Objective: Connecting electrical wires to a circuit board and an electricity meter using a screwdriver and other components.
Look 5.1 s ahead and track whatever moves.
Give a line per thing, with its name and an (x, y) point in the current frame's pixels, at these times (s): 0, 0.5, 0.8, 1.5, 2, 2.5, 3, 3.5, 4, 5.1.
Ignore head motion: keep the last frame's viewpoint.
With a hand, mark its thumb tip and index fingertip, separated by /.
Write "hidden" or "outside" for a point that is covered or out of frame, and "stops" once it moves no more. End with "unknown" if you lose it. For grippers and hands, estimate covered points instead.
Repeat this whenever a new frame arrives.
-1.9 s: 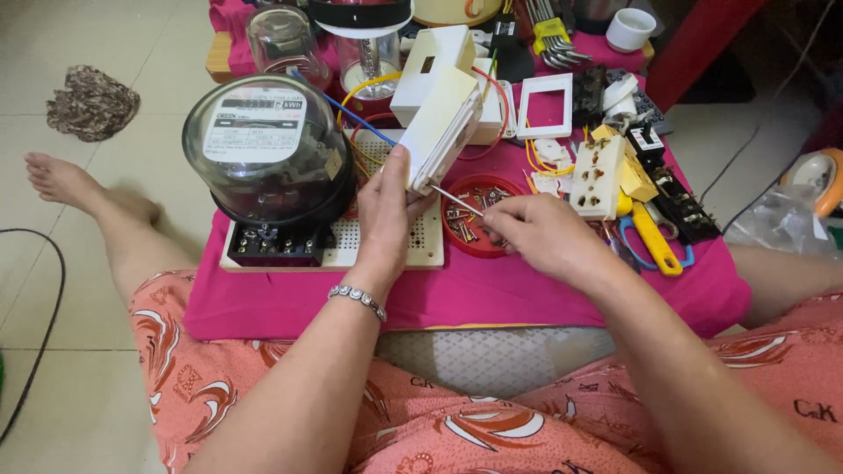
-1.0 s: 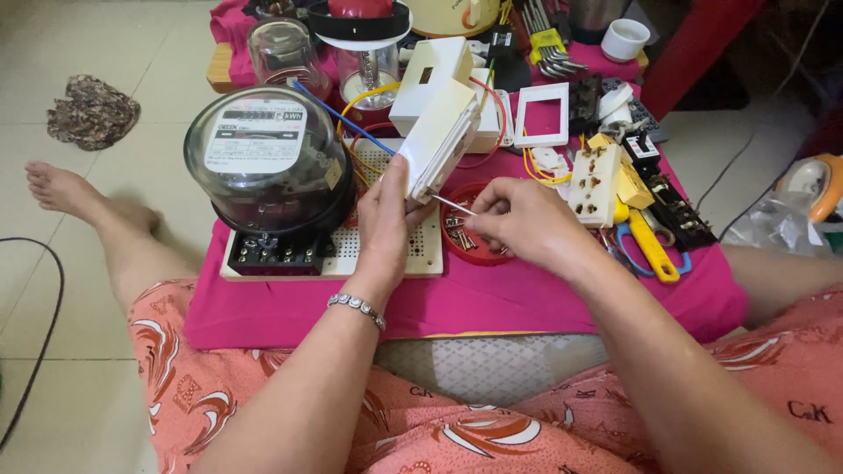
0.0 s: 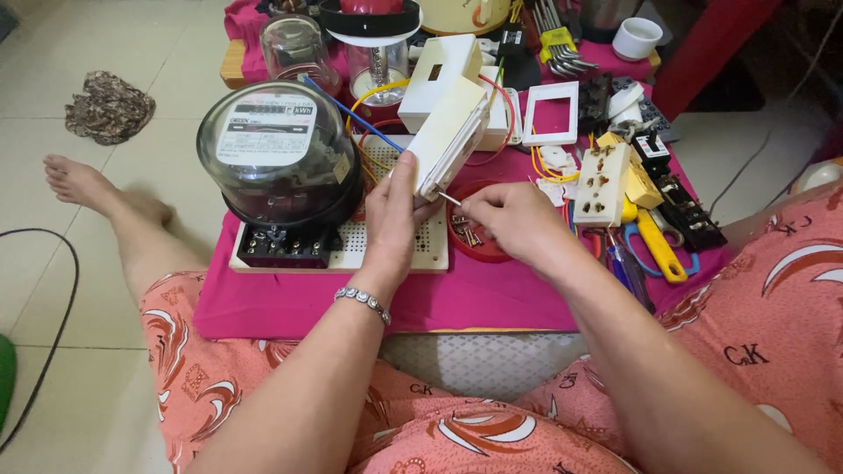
right hand: (471, 211)/(467, 214) (462, 216)/(460, 204) (463, 210)/(458, 201) (459, 204)/(450, 205) (456, 207)/(449, 198) (451, 210)/(451, 200) (448, 208)/(451, 202) (454, 203)/(447, 200) (456, 202)/(450, 195) (447, 200)/(446, 197)

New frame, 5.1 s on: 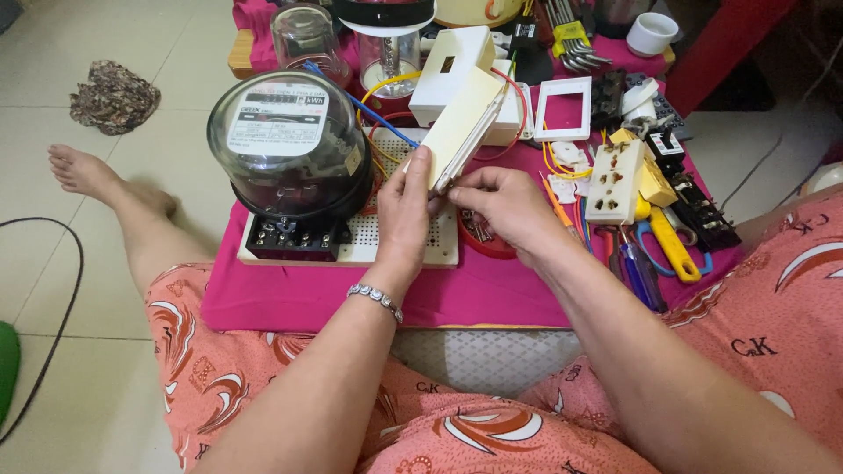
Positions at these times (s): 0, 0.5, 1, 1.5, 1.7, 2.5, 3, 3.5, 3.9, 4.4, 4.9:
small metal screwdriver: hidden hidden (456, 187) (457, 190) (457, 190) (455, 190) (456, 189) hidden hidden hidden (484, 180)

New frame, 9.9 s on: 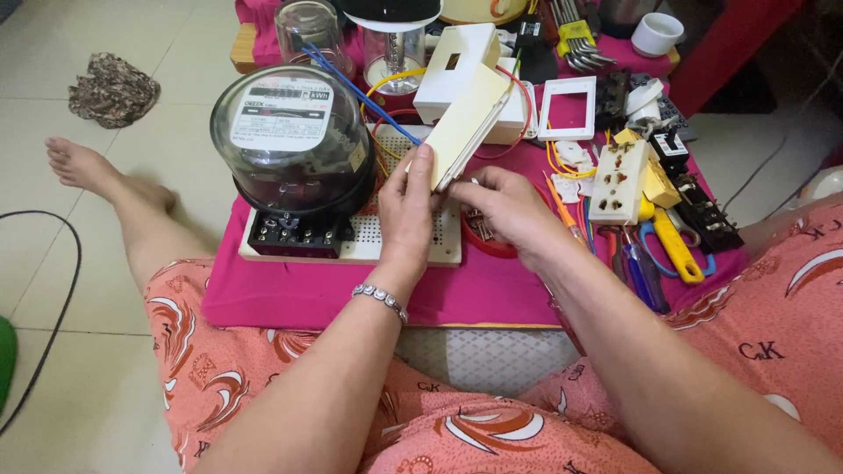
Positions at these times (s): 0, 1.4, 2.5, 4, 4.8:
cream switch box with wires: (466, 125) (468, 124) (485, 138) (473, 125) (473, 129)
left hand: (430, 142)/(419, 150) (429, 141)/(419, 148) (446, 153)/(434, 153) (435, 142)/(425, 146) (437, 143)/(427, 147)
right hand: (452, 190)/(460, 194) (457, 199)/(460, 190) (460, 211)/(471, 204) (459, 192)/(462, 199) (457, 205)/(464, 191)

